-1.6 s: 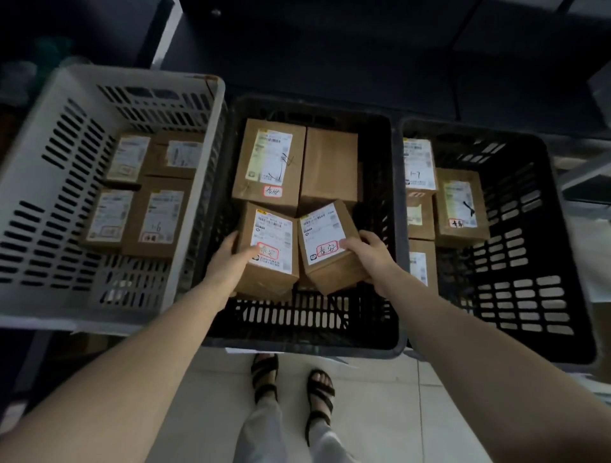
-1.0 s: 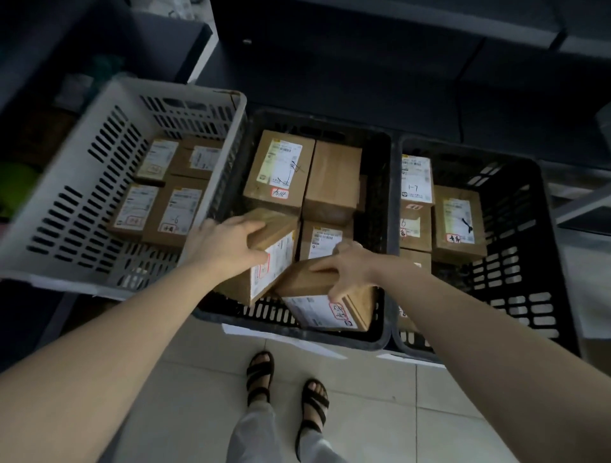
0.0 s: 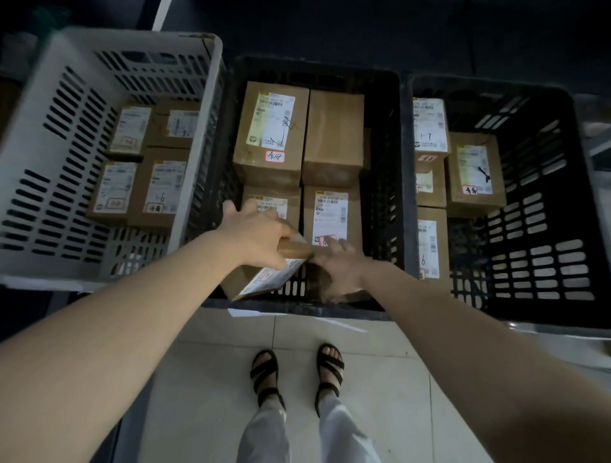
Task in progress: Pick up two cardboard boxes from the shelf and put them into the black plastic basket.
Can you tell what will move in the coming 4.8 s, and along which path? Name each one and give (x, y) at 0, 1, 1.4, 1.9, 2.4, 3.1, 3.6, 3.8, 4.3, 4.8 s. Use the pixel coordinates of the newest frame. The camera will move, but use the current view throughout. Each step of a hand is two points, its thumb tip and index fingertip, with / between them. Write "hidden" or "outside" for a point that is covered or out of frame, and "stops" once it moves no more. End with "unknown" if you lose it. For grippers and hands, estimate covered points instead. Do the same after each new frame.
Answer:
small labeled cardboard box: (265, 268) (282, 236) (277, 250) (276, 258) (277, 258) (280, 265) (287, 260) (287, 259) (272, 236) (272, 247)
small labeled cardboard box: (342, 279) (335, 282) (335, 282) (335, 282) (335, 282) (335, 282) (335, 282) (334, 277) (326, 276) (342, 274)
left hand: (282, 260)/(299, 232) (265, 265)/(261, 181) (266, 250)/(271, 192) (262, 223)/(264, 205) (262, 260)/(271, 206) (267, 270)/(284, 213) (291, 265)/(296, 207) (283, 263)/(296, 206) (263, 249)/(277, 183) (261, 262)/(272, 194)
right hand: (330, 300)/(308, 256) (289, 266)/(297, 193) (279, 248)/(284, 190) (276, 241)/(285, 210) (278, 255)/(284, 203) (280, 267)/(286, 217) (331, 271)/(329, 224) (351, 303)/(324, 249) (341, 297)/(316, 243) (354, 294)/(330, 228)

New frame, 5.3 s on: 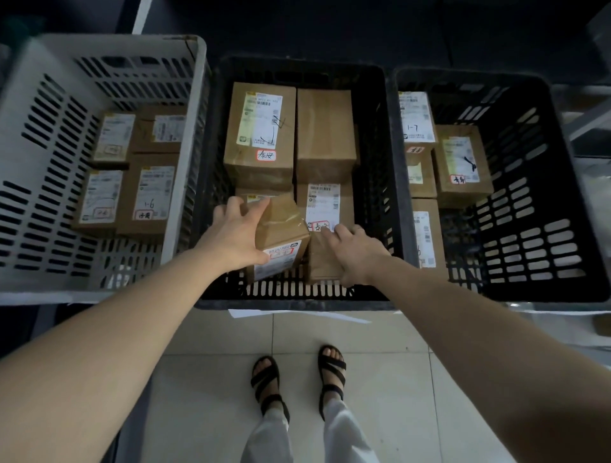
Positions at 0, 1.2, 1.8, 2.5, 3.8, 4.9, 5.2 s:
small labeled cardboard box: (277, 236) (267, 224) (271, 225) (266, 209) (307, 196) (353, 197) (348, 205)
small labeled cardboard box: (331, 258) (320, 262) (326, 265) (330, 255) (323, 268) (323, 268) (318, 270)
left hand: (269, 256)/(265, 191) (262, 247)/(249, 183) (266, 248)/(252, 184) (262, 234)/(239, 171) (296, 228)/(292, 149) (344, 271)/(317, 231) (340, 273)/(311, 235)
right hand: (343, 281)/(323, 223) (329, 287)/(313, 232) (332, 282)/(313, 225) (313, 241)/(342, 209) (317, 234)/(305, 144) (336, 201)/(352, 154) (331, 209)/(347, 165)

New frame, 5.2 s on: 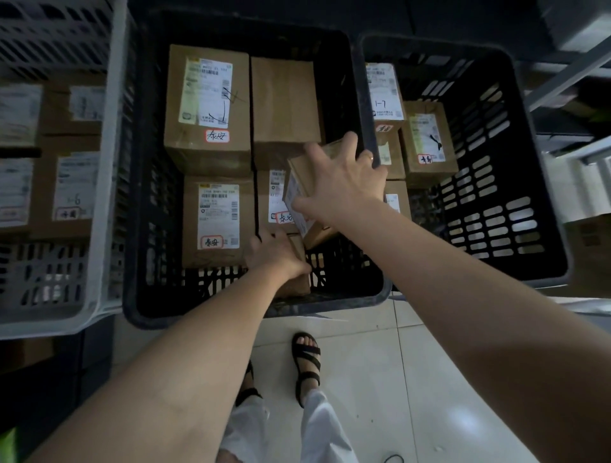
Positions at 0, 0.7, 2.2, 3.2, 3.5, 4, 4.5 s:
small labeled cardboard box: (317, 193) (311, 206) (324, 227) (325, 245) (327, 253) stops
left hand: (311, 267)/(276, 226) (306, 266)/(276, 226) (273, 264)/(275, 230) (291, 294)/(286, 223) (289, 293)/(288, 222) (282, 279)/(289, 231) (276, 286)/(288, 227)
right hand: (298, 199)/(313, 147) (286, 205)/(304, 155) (284, 225)/(321, 184) (297, 235)/(329, 203) (300, 243)/(327, 206) (298, 240)/(315, 209) (307, 278)/(312, 211)

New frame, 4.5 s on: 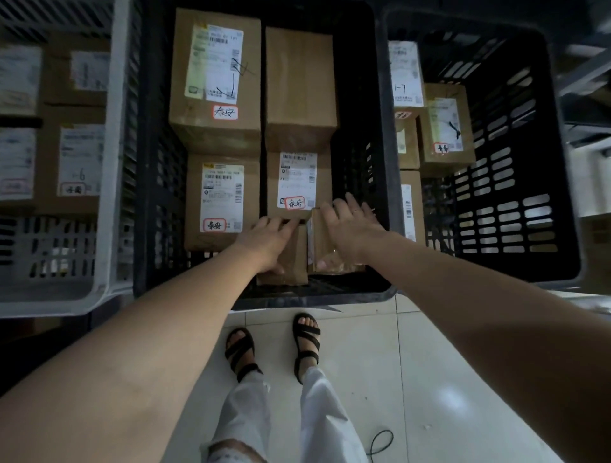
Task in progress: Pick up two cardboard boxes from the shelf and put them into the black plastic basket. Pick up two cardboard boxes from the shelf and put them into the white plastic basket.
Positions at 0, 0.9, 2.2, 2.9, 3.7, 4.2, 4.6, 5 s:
left hand: (282, 271)/(296, 212) (285, 248)/(286, 226) unknown
right hand: (314, 265)/(322, 197) (321, 256)/(323, 213) unknown

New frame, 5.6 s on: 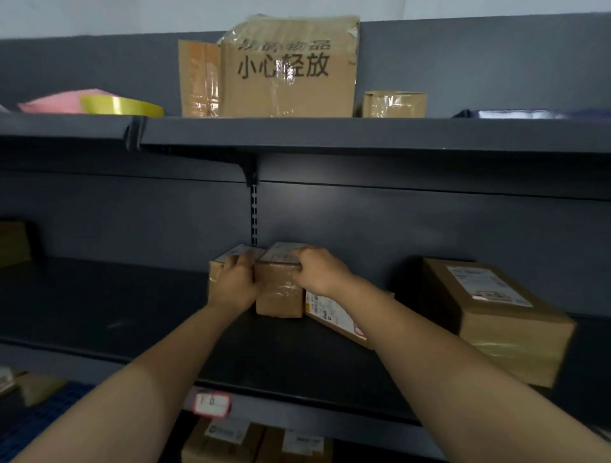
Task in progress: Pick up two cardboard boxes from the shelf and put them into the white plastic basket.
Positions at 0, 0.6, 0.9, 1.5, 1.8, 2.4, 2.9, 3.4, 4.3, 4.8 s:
large taped cardboard box: (496, 317) (496, 317) (496, 317) (499, 324) (503, 316) (507, 313) outside hidden hidden hidden
narrow cardboard box with white label: (283, 280) (286, 280) (280, 251) (445, 286) (442, 322) (437, 305) outside hidden hidden outside
left hand: (261, 278)/(250, 249) (306, 271)/(274, 249) (305, 270)/(264, 240) (497, 309)/(434, 260) (486, 320)/(431, 282) (477, 315)/(424, 279) outside unknown
right hand: (295, 271)/(294, 259) (308, 269)/(298, 247) (339, 270)/(331, 243) (545, 300)/(553, 298) (550, 294)/(559, 299) (548, 282)/(544, 310) outside unknown

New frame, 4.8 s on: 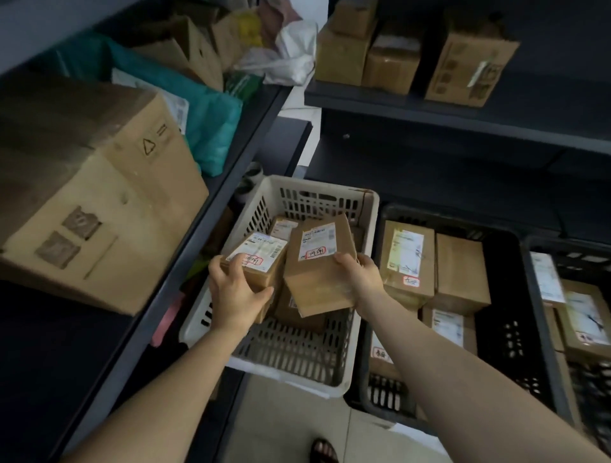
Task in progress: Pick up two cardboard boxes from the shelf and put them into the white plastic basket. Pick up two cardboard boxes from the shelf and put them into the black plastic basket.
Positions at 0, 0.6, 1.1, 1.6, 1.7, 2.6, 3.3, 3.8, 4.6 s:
large taped cardboard box: (322, 265) (308, 289) (278, 331) (280, 327) (278, 329) (256, 336) stops
narrow cardboard box with white label: (256, 267) (248, 239) (256, 249) (251, 243) (250, 243) (259, 275) (306, 340) (314, 346) hidden
left hand: (269, 288)/(240, 255) (259, 259)/(236, 233) (262, 272)/(243, 241) (258, 264)/(237, 236) (257, 264)/(236, 235) (262, 297)/(248, 265) (329, 328)/(310, 300) (317, 336)/(312, 313) outside
right hand: (335, 249)/(352, 253) (304, 281)/(317, 265) (298, 306)/(303, 305) (292, 320)/(295, 293) (293, 329)/(294, 294) (285, 338)/(280, 327) (332, 290)/(317, 278) (329, 307)/(319, 297) outside

